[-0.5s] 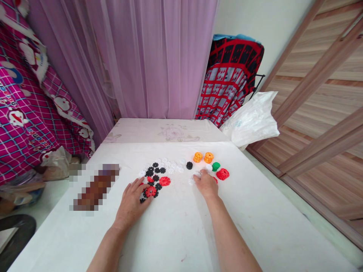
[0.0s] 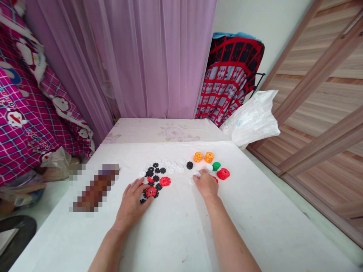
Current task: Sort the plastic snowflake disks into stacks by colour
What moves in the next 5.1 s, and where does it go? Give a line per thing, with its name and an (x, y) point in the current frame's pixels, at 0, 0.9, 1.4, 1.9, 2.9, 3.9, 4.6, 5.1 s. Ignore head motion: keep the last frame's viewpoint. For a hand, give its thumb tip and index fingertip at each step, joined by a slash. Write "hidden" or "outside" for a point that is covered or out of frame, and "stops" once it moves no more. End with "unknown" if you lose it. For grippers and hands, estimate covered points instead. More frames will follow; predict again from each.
white snowflake disk: (191, 181) (191, 181) (191, 181) (191, 181) (192, 182) (197, 173) hidden hidden
white snowflake disk: hidden hidden hidden hidden hidden hidden (180, 174) (198, 172)
right hand: (197, 176)/(199, 175) (194, 174)/(196, 172) (218, 182)/(220, 178) (210, 182)/(211, 176) (193, 184)/(194, 182) (197, 175)/(198, 173) (179, 177)/(181, 175) (197, 174)/(200, 171)

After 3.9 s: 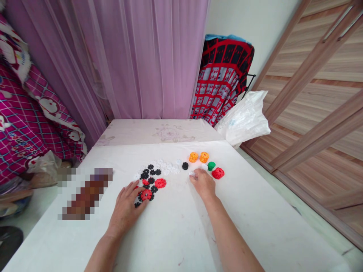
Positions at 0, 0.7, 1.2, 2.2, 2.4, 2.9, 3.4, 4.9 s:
white snowflake disk: hidden (176, 175) (194, 173) (193, 173) hidden hidden hidden hidden
black snowflake disk: (137, 204) (137, 204) (137, 204) (137, 204) (137, 204) (133, 206) (128, 209) (130, 212)
left hand: (145, 199)/(144, 191) (145, 199)/(144, 191) (145, 198)/(144, 191) (145, 198)/(144, 191) (145, 198)/(145, 189) (143, 196)/(135, 184) (136, 199)/(134, 193) (133, 185)/(132, 182)
right hand: (193, 176)/(194, 173) (175, 178)/(177, 176) (193, 174)/(196, 171) (191, 175)/(195, 172) (181, 181)/(180, 177) (173, 187)/(169, 188) (172, 187)/(169, 189) (198, 182)/(201, 175)

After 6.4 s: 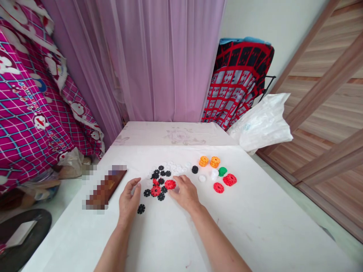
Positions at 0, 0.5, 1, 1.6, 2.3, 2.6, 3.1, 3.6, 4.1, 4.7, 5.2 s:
red snowflake disk: (171, 184) (172, 182) (220, 185) stops
white snowflake disk: hidden hidden hidden hidden hidden hidden (177, 174) (180, 183) (204, 179) (203, 179) hidden
right hand: (171, 188)/(171, 178) (172, 187)/(173, 182) (221, 189)/(224, 185) (218, 189)/(221, 185) (176, 177)/(175, 174) (174, 186)/(171, 185) (178, 178)/(176, 175) (180, 187)/(180, 185) (204, 178)/(206, 176) (202, 179)/(202, 177) (186, 175)/(185, 173)

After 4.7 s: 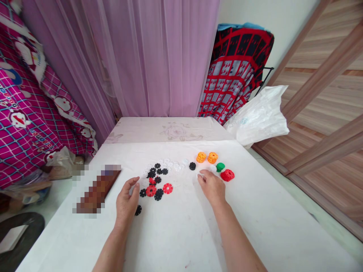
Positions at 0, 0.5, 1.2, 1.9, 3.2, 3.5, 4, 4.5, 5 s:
white snowflake disk: hidden (183, 168) (181, 181) (183, 183) (183, 182) (182, 182) (202, 174) stops
left hand: (138, 183)/(138, 179) (138, 183)/(138, 179) (139, 185)/(140, 180) (140, 186)/(143, 182) (141, 186)/(145, 183) (142, 187)/(145, 183) (142, 186)/(144, 183) (141, 185)/(143, 182) (159, 190)/(151, 176)
right hand: (200, 175)/(199, 173) (184, 172)/(183, 170) (182, 183)/(183, 181) (183, 186)/(183, 182) (184, 185)/(184, 181) (184, 185)/(184, 183) (202, 174)/(204, 172) (198, 176)/(198, 173) (175, 181)/(175, 178)

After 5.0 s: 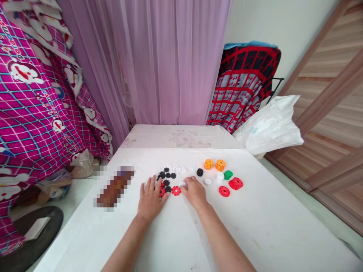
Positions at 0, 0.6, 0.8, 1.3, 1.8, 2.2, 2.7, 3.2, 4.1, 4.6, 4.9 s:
white snowflake disk: (184, 184) (209, 180) (208, 180) (208, 181) (207, 181) (207, 182) hidden hidden hidden hidden hidden
white snowflake disk: (192, 168) (192, 168) (192, 168) (191, 166) (192, 167) (214, 173) (208, 180) (207, 181) (207, 181) hidden hidden
left hand: (168, 193)/(161, 179) (157, 186)/(155, 177) (156, 186)/(155, 177) (152, 184)/(151, 176) stops
right hand: (183, 186)/(183, 183) (209, 181)/(211, 180) (209, 182)/(211, 182) (196, 168)/(194, 166) (193, 170)/(191, 166) (214, 178)/(212, 174) (211, 182)/(209, 180) (212, 184)/(206, 179) (207, 183)/(207, 178) (205, 180)/(208, 175) (190, 173)/(191, 171)

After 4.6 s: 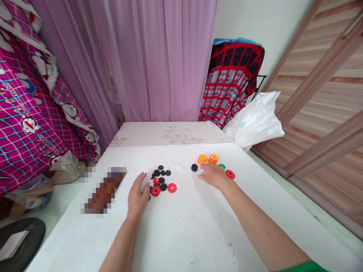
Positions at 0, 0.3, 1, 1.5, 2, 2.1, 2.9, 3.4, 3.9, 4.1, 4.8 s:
white snowflake disk: hidden (184, 167) (189, 168) (203, 174) (202, 177) hidden hidden hidden hidden hidden hidden
white snowflake disk: hidden hidden hidden hidden hidden hidden (191, 161) (202, 173) (202, 176) stops
right hand: (199, 175)/(201, 170) (184, 169)/(185, 167) (189, 171)/(188, 167) (203, 175)/(201, 172) (204, 173)/(199, 167) (200, 170)/(195, 168) (191, 165)/(188, 159) (205, 176)/(203, 172) (207, 178)/(199, 174) (206, 177)/(199, 174) (177, 170)/(173, 164)

